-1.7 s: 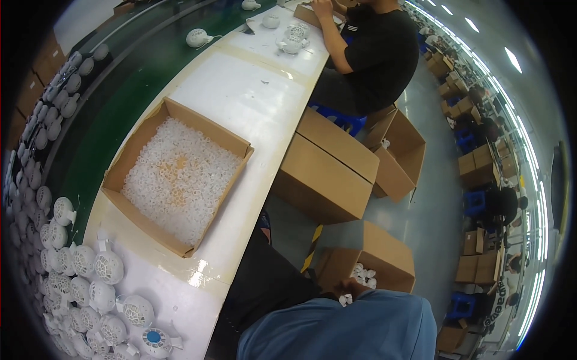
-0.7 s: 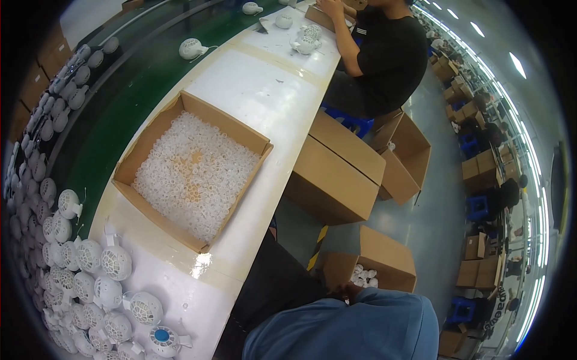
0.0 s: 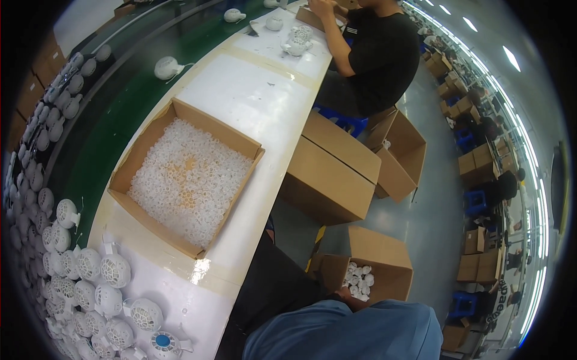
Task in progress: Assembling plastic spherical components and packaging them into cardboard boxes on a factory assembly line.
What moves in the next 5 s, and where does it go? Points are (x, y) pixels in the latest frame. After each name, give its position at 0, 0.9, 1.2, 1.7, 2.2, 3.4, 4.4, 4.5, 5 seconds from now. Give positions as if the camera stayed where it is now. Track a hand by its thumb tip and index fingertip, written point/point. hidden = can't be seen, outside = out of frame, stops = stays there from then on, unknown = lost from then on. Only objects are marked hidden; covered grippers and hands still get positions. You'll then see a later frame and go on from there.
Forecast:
open cardboard box of white parts: (365, 273) (357, 266) (354, 264) (355, 258) (365, 259) (355, 251) stops
right hand: (333, 292)/(336, 293) (318, 277)/(320, 278) (316, 266)/(320, 266) (319, 250)/(320, 255) (325, 260)/(327, 256) (316, 250)/(318, 249) stops

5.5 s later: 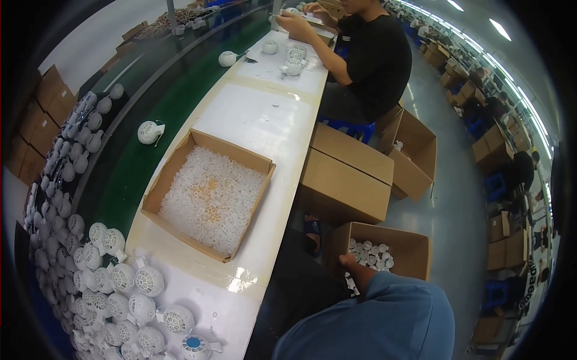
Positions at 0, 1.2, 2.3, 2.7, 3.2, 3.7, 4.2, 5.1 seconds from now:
right hand: (340, 256)/(343, 256) (341, 256)/(343, 256) (343, 256)/(345, 256) (342, 256)/(345, 256) (343, 256)/(345, 256) (342, 256)/(344, 256) (344, 251)/(347, 247) (209, 315)/(186, 299)

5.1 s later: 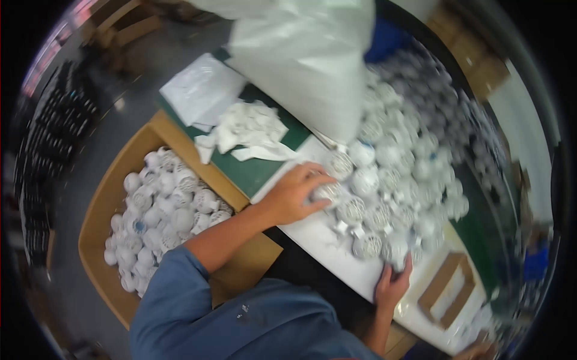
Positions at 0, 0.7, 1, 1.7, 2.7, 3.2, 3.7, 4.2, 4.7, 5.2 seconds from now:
white plastic sphere with blue cap: (396, 249) (398, 256) (401, 268) (348, 248) (351, 254) (354, 271) (353, 271) (348, 289) (331, 297) (344, 293)
left hand: (321, 202)/(327, 180) (381, 274)/(399, 276) (396, 276)/(410, 271) (355, 243)/(356, 237) (359, 266)/(363, 231) (333, 297)/(367, 251) (332, 299)/(368, 253) (361, 275)/(367, 253) (352, 258)/(362, 266) (356, 282)/(365, 263)
right hand: (388, 264)/(407, 253) (439, 280)/(438, 279) (439, 281)/(439, 281) (417, 280)/(423, 275) (353, 261)/(363, 256) (348, 273)/(352, 264) (350, 272)/(352, 264) (354, 279)/(362, 276) (355, 287)/(368, 284) (366, 286)/(370, 279)

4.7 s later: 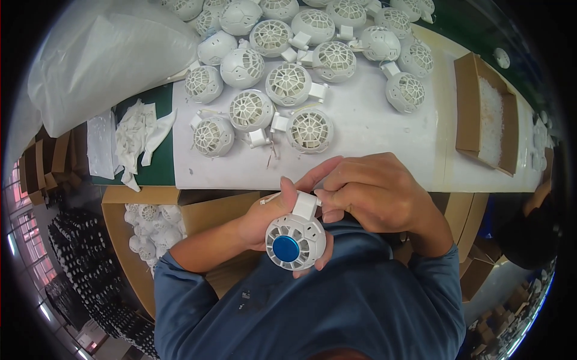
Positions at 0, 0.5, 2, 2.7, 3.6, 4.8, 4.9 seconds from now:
shallow cardboard tray of small plastic pieces: (487, 115) (487, 115) (460, 112) stops
white plastic sphere with blue cap: (295, 240) (307, 227) (273, 185) (275, 183) (275, 179) (263, 200) (194, 207)
left hand: (281, 175)/(337, 162) (315, 203)/(334, 157) (275, 173)/(265, 157) (280, 172)/(265, 158) (285, 168)/(283, 144) (280, 205)/(287, 156) (205, 207)/(190, 162)
right hand: (328, 204)/(337, 196) (344, 195)/(341, 183) (441, 122)/(444, 119) (317, 179)/(311, 168) (299, 171)/(300, 155) (370, 154)/(377, 133) (414, 140)/(419, 122)

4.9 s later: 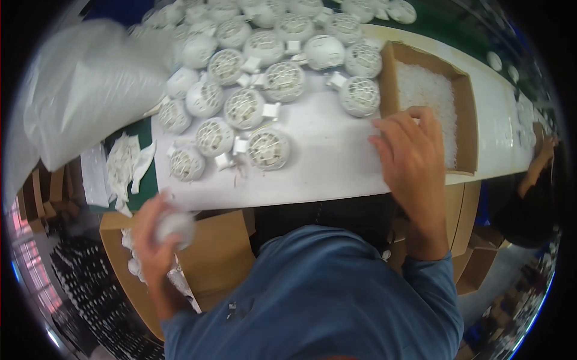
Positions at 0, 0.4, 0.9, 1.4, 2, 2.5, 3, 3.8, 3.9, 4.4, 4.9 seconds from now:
white plastic sphere with blue cap: (174, 229) (162, 241) hidden hidden hidden hidden hidden hidden hidden hidden hidden
white plastic sphere with blue cap: (268, 148) (268, 148) (284, 162) (239, 194) (235, 195) (233, 198) (252, 214) (264, 231) (261, 222) (259, 220) (258, 230)
left hand: (184, 228)/(167, 190) (171, 230)/(161, 204) (283, 182)/(297, 157) (253, 212)/(222, 176) (254, 199)/(241, 175) (257, 194)/(247, 180) (276, 233)/(263, 165) (249, 214)/(271, 155) (264, 222)/(261, 148) (283, 235)/(281, 177) (264, 230)/(278, 188)
right hand: (372, 145)/(373, 126) (376, 134)/(379, 130) (367, 174)/(368, 171) (285, 199)/(284, 186) (294, 185)/(293, 175) (279, 180)/(278, 166) (278, 199)/(273, 187) (282, 209)/(273, 196) (280, 215)/(270, 198) (269, 224)/(258, 204) (422, 130)/(426, 111)

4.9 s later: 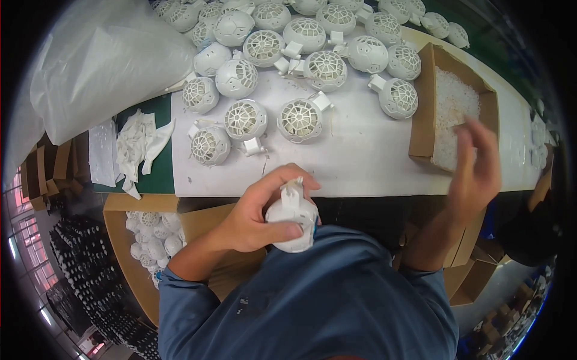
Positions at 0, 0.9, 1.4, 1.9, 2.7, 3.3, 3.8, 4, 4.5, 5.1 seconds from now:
white plastic sphere with blue cap: (292, 222) (283, 195) (284, 195) (283, 191) (285, 192) (285, 192) (284, 192) (283, 191) (276, 179) (292, 188)
left hand: (297, 222)/(312, 179) (294, 183)/(304, 175) (290, 184)/(297, 174) (291, 181)/(300, 171) (295, 183)/(305, 173) (296, 182)/(304, 173) (295, 182)/(303, 173) (295, 183)/(303, 173) (297, 180)/(304, 171) (324, 212)/(306, 140)
right hand: (454, 137)/(460, 120) (465, 123)/(466, 118) (444, 120)/(450, 110) (441, 114)/(442, 110) (452, 118)/(454, 121) (448, 120)/(447, 115) (450, 111)/(449, 108) (427, 150)/(430, 140) (332, 187)/(328, 174) (318, 181)/(316, 169)

